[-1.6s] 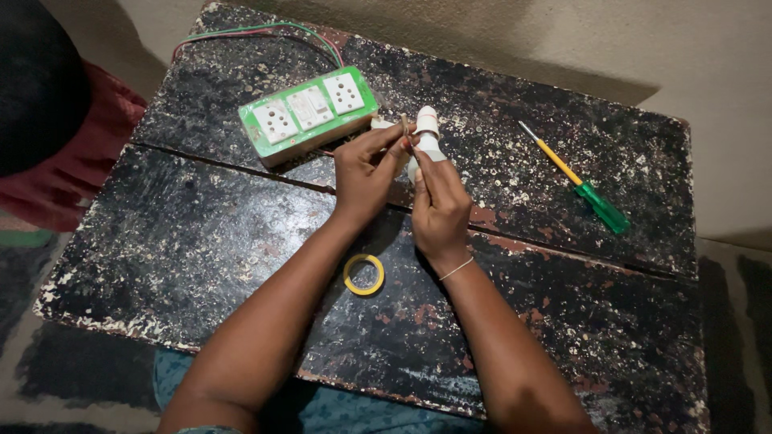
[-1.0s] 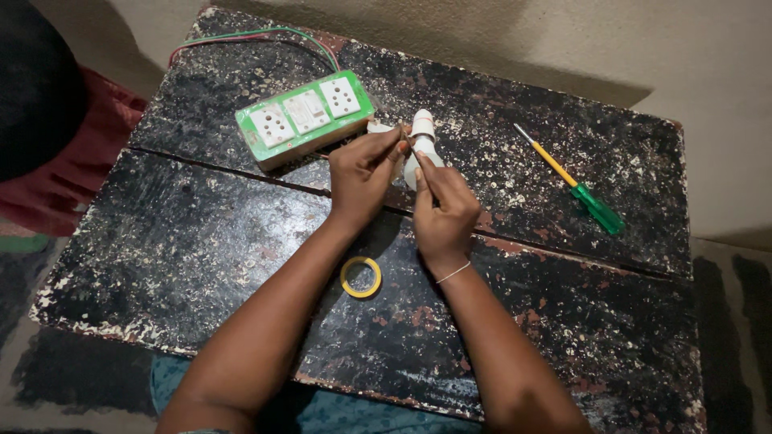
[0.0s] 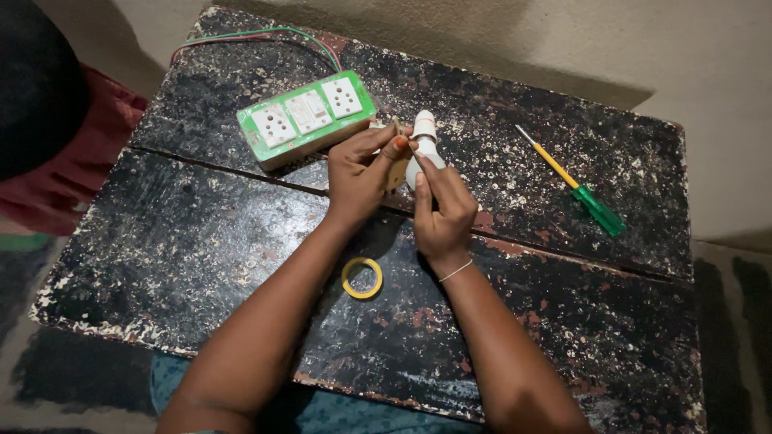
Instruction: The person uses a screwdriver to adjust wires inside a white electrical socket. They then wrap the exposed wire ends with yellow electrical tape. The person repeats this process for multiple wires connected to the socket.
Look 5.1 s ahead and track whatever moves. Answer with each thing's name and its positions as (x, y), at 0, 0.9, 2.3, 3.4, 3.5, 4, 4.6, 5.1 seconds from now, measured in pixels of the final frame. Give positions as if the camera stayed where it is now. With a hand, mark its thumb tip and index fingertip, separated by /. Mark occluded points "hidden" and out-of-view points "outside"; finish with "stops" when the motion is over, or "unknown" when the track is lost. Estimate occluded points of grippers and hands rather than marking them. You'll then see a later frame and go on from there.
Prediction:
yellow plug with short wires: (396, 177) hidden hidden (402, 180) (402, 181) (402, 185) (401, 189) (403, 191)
left hand: (402, 143)/(406, 128) (401, 151)/(406, 132) (396, 157)/(415, 129) (410, 148)/(420, 131) (410, 146)/(418, 130) (408, 155)/(412, 141) (412, 150)/(427, 148) (408, 154)/(415, 143)
right hand: (421, 174)/(420, 152) (421, 176)/(420, 158) (429, 169)/(425, 161) (424, 165)/(422, 162) (427, 165)/(426, 158) (434, 171)/(431, 159) (425, 171)/(412, 183) (424, 168)/(421, 167)

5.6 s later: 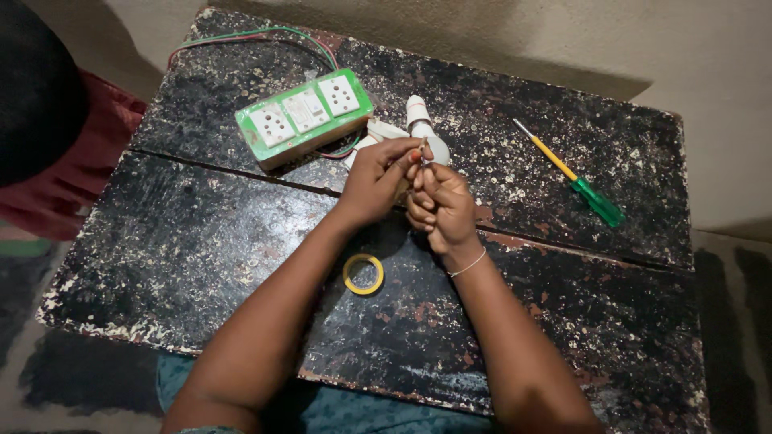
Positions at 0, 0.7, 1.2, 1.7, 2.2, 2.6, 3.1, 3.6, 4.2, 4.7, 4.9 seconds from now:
yellow plug with short wires: (404, 190) (409, 197) (409, 195) (408, 192) (408, 190) (411, 193) (412, 203) (423, 197) (413, 191) (401, 179) (398, 172)
small thin metal blade: (423, 162) (425, 161) (416, 156) (428, 158) (439, 159) (448, 160) hidden hidden hidden hidden hidden
left hand: (416, 155)/(425, 147) (420, 154)/(431, 151) (406, 144)/(414, 134) (433, 181)/(443, 166) (418, 159)/(423, 144) (420, 164)/(427, 144) (420, 166)/(423, 151) (426, 166)/(426, 155) (421, 163)/(424, 153) (402, 142)/(410, 138) (397, 140)/(402, 136)
right hand: (429, 170)/(418, 182) (434, 163)/(422, 181) (421, 168)/(421, 168) (466, 158)/(454, 159) (422, 164)/(429, 153) (430, 161)/(430, 158) (435, 160)/(429, 166) (439, 159)/(437, 166) (429, 161)/(430, 163) (445, 164)/(437, 143) (418, 174)/(418, 149)

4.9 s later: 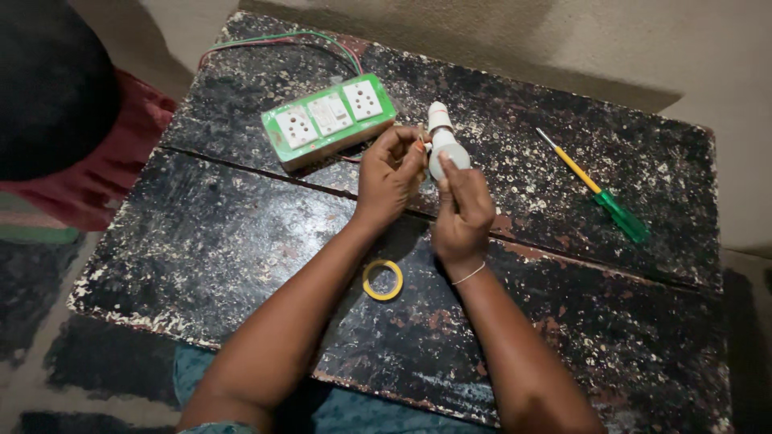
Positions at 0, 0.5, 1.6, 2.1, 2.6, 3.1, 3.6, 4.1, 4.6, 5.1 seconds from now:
yellow plug with short wires: (420, 177) (424, 184) (426, 188) (431, 191) (429, 192) (428, 193) (428, 189) (424, 195) (421, 201) (419, 206)
left hand: (420, 145)/(425, 141) (430, 150)/(436, 139) (432, 155)/(434, 140) (435, 160)/(438, 147) (439, 159)/(446, 136) (440, 155)/(450, 148) (439, 156)/(450, 152) (437, 158)/(450, 160) (431, 156)/(449, 144) (442, 165)/(451, 180)
right hand: (441, 180)/(442, 155) (438, 174)/(442, 159) (444, 171)/(445, 162) (446, 173)/(446, 166) (447, 170)/(449, 164) (447, 168)/(447, 173) (448, 173)/(446, 181) (450, 172)/(444, 200) (451, 173)/(452, 173) (453, 179)/(440, 202)

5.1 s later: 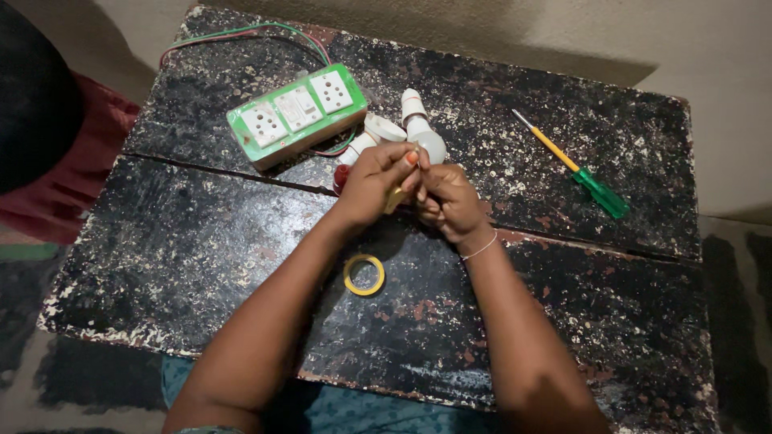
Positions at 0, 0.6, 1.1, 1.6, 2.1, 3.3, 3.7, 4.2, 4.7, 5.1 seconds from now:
yellow plug with short wires: (394, 199) (392, 187) hidden hidden hidden hidden (402, 182) (395, 187) stops
left hand: (414, 155)/(425, 170) (398, 140)/(414, 141) (398, 141)/(410, 145) (397, 139)/(414, 139) (399, 142)/(410, 133) (409, 146)/(419, 152) (403, 144)/(412, 133) (406, 144)/(411, 139) (400, 138)/(401, 121) (397, 142)/(403, 130)
right hand: (427, 169)/(416, 193) (414, 167)/(418, 166) (418, 169)/(419, 170) (418, 163)/(420, 164) (425, 166)/(427, 166) (417, 157)/(416, 167) (413, 156)/(416, 169) (411, 157)/(424, 166) (415, 162)/(420, 157) (419, 161)/(422, 155)

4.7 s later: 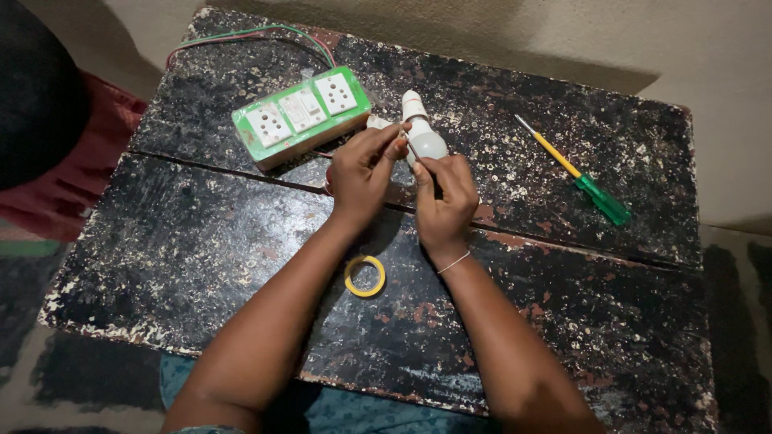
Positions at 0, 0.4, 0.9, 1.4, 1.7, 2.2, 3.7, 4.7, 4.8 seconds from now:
yellow plug with short wires: (394, 190) (392, 191) (382, 193) (385, 192) (380, 191) (393, 208) (411, 188) (420, 185) (418, 185)
small thin metal blade: (413, 152) (415, 153) (410, 160) (412, 154) (404, 162) hidden hidden (457, 152) hidden
left hand: (403, 141)/(404, 124) (400, 145)/(406, 134) (396, 146)/(409, 149) (391, 144)/(416, 145) (377, 131)/(405, 153) (397, 141)/(418, 163) (415, 159)/(414, 146) (412, 158)/(417, 161) (412, 152)/(418, 156)
right hand: (418, 165)/(422, 160) (421, 164)/(425, 158) (412, 168)/(410, 169) (417, 163)/(417, 157) (408, 169)/(408, 167) (414, 170)/(408, 158) (422, 162)/(422, 158) (433, 158)/(433, 156) (427, 160)/(425, 157)

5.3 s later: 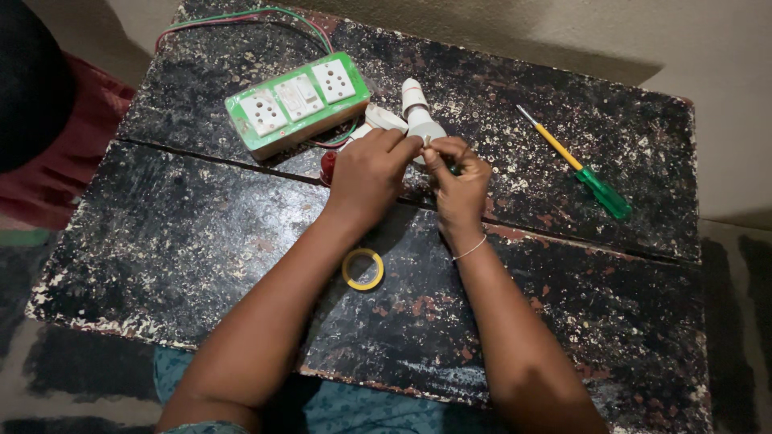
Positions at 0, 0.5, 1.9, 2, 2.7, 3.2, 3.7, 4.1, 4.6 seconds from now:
yellow plug with short wires: hidden hidden (430, 188) (426, 182) (404, 174) (396, 172) (395, 169) (402, 174) (414, 174)
left hand: (409, 157)/(418, 143) (417, 158)/(416, 151) (408, 149)/(412, 139) (407, 144)/(410, 137) (395, 129)/(408, 126) (395, 129)/(406, 124) (398, 134)/(400, 124) (397, 134)/(404, 125) (401, 141)/(401, 129)
right hand: (426, 151)/(427, 149) (440, 143)/(440, 139) (457, 156)/(441, 133) (434, 152)/(427, 138) (419, 154)/(418, 126) (424, 156)/(420, 133) (433, 162)/(422, 140) stops

